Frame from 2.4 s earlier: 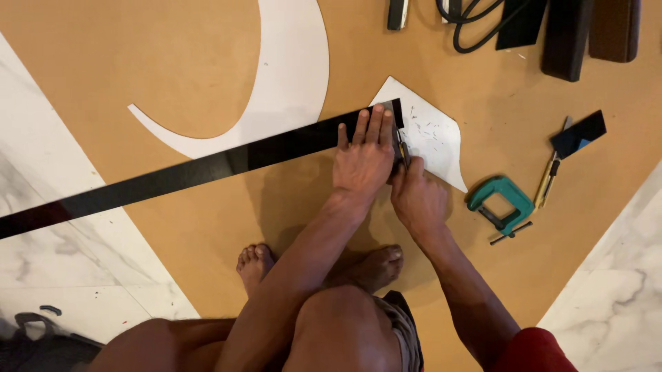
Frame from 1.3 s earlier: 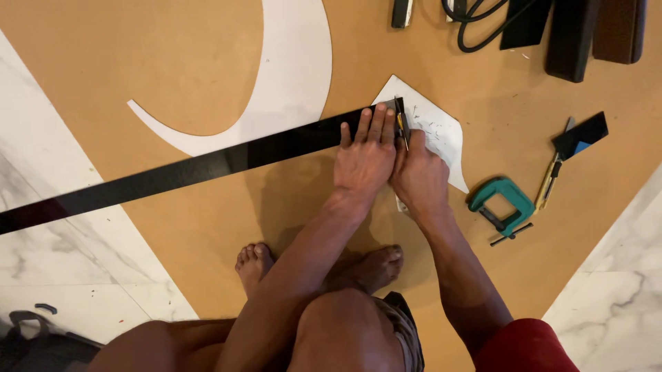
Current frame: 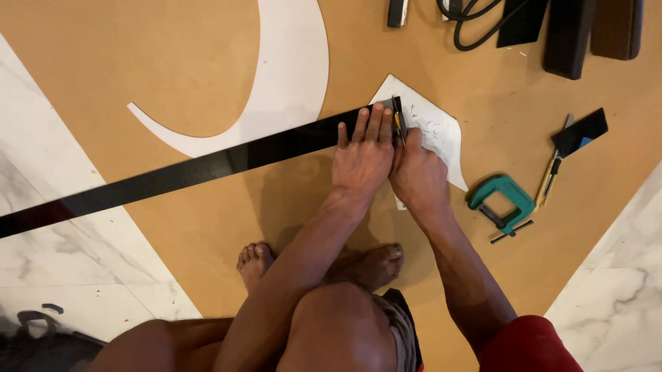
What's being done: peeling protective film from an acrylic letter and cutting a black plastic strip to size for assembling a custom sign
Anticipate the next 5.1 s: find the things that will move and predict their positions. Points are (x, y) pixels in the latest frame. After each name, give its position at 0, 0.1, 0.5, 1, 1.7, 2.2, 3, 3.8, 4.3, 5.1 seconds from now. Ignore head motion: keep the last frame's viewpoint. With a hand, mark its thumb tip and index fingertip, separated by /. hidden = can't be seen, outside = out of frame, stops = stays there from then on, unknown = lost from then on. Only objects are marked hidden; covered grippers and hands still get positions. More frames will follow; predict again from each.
yellow and black hook cutter: (401, 126) (401, 126) (404, 147) (408, 132) (401, 125) (403, 139) (402, 127) (402, 126) (402, 127) (408, 134)
right hand: (398, 146)/(406, 143) (399, 147)/(407, 144) (400, 163)/(411, 163) (401, 144)/(411, 147) (397, 141)/(406, 142) (396, 156)/(409, 157) (398, 143)/(406, 145) (397, 142)/(405, 145) (399, 147)/(407, 147) (401, 148)/(412, 153)

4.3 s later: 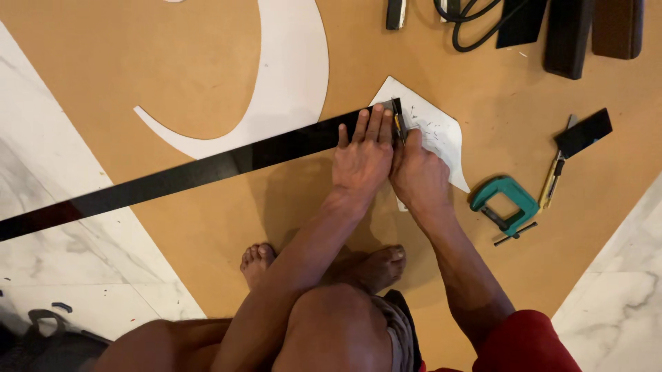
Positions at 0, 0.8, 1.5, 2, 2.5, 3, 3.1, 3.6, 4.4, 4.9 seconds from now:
yellow and black hook cutter: (401, 128) (407, 135) (399, 128) (399, 128) (404, 160) (402, 132) (401, 132) (400, 129) (399, 131) (403, 157)
steel ruler: (394, 142) (394, 148) (393, 143) (392, 144) (395, 156) (395, 143) (394, 144) (393, 143) (393, 144) (395, 155)
right hand: (399, 149)/(407, 148) (401, 150)/(412, 154) (396, 143)/(404, 142) (397, 150)/(406, 146) (401, 174)/(411, 175) (398, 147)/(407, 150) (397, 147)/(406, 149) (398, 144)/(405, 147) (397, 153)/(406, 149) (398, 175)/(411, 179)

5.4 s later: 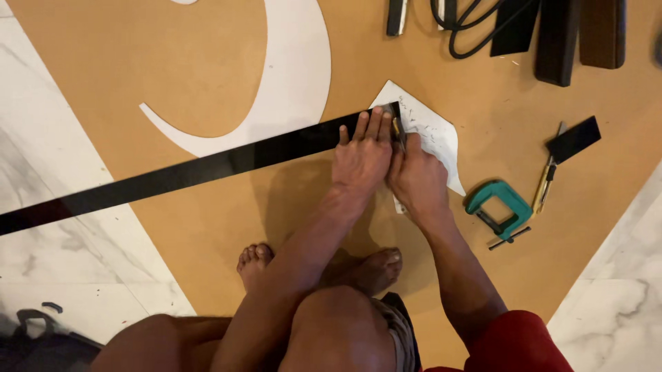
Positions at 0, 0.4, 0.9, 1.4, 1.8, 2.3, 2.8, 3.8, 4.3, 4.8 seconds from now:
long black plastic strip: (200, 172) (199, 173) (200, 172) (201, 167) (199, 171) (199, 177) (208, 179) (203, 204) (213, 197) (211, 195)
yellow and black hook cutter: (399, 132) (401, 133) (400, 132) (401, 144) (406, 163) (420, 164) (475, 170) (462, 183) stops
steel ruler: (393, 146) (397, 146) (394, 144) (398, 140) (396, 156) (405, 175) (463, 194) (424, 287) stops
left hand: (381, 138)/(389, 113) (382, 140)/(390, 112) (380, 140)/(389, 113) (380, 139)/(388, 112) (390, 143)/(389, 114) (385, 139)/(387, 109) (373, 141)/(378, 104) (389, 179)/(388, 194) (392, 173)/(392, 181) (395, 177)/(394, 178)
right hand: (397, 149)/(407, 151) (397, 148)/(404, 151) (396, 149)/(404, 150) (397, 165)/(407, 166) (402, 175)/(414, 179) (385, 167)/(411, 169) (434, 176)/(478, 172) (402, 172)/(404, 181) (397, 179)/(400, 186) (404, 177)/(405, 184)

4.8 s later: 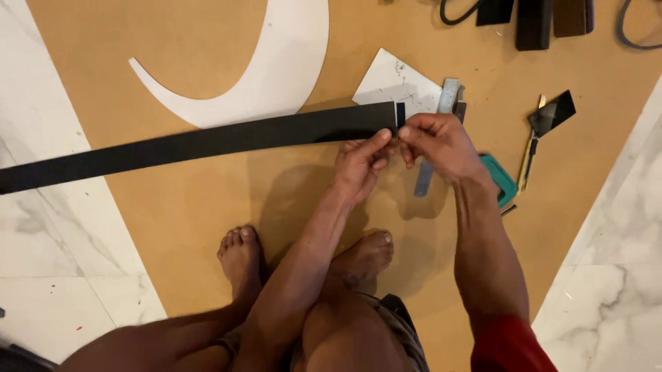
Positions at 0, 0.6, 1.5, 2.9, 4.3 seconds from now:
long black plastic strip: (199, 144) (198, 147) (181, 147) outside outside
small black plastic offcut: (401, 115) (483, 106) stops
left hand: (390, 134)/(388, 138) (388, 133)/(387, 138) (428, 127)/(406, 139) outside (106, 282)/(131, 265)
right hand: (399, 132)/(400, 139) (489, 126)/(491, 117) (400, 107)/(412, 92) outside (284, 252)/(295, 242)

